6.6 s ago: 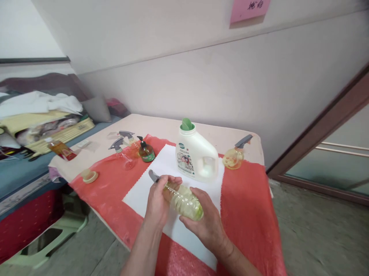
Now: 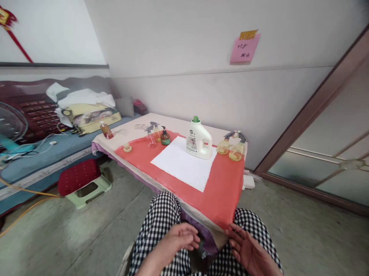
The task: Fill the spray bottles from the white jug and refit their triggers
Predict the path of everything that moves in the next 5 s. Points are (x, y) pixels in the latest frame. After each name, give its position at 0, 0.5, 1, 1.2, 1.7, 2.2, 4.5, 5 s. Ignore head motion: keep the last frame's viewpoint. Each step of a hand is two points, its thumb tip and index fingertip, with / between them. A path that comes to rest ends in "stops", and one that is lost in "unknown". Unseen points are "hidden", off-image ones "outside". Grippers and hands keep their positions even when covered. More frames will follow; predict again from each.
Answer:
pink spray bottle: (152, 140) (152, 140) (152, 140) (152, 140) (152, 140) (152, 140) (152, 140) (158, 155)
grey spray trigger: (150, 129) (150, 129) (150, 129) (150, 129) (150, 129) (150, 129) (150, 129) (144, 141)
left hand: (194, 237)/(198, 233) (202, 270)/(204, 258) (202, 271)/(203, 260) (202, 271)/(203, 260) (201, 272)/(203, 259) (201, 268)/(201, 259) unknown
right hand: (244, 232)/(231, 224) (242, 231)/(228, 224) (243, 232)/(228, 225) (243, 232)/(229, 225) (242, 232)/(228, 226) (239, 233)/(234, 239) unknown

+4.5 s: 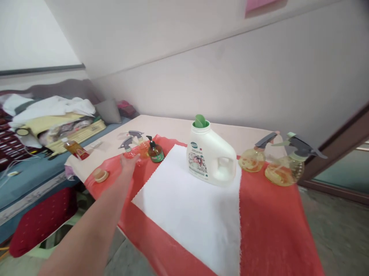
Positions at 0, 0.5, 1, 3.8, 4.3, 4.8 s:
pink spray bottle: (135, 157) (146, 181) outside hidden hidden outside
grey spray trigger: (126, 143) (116, 167) outside outside outside (118, 220)

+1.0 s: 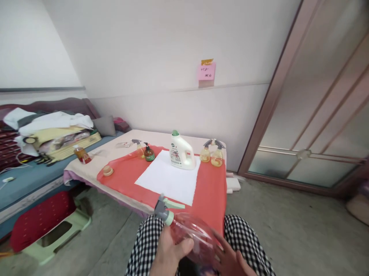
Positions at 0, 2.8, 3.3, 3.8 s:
pink spray bottle: (196, 238) hidden hidden (190, 220)
grey spray trigger: (164, 209) (113, 228) (120, 218) (138, 176)
left hand: (192, 241)/(191, 221) (123, 232)/(126, 235) (125, 231)/(126, 240) (145, 168)/(146, 172)

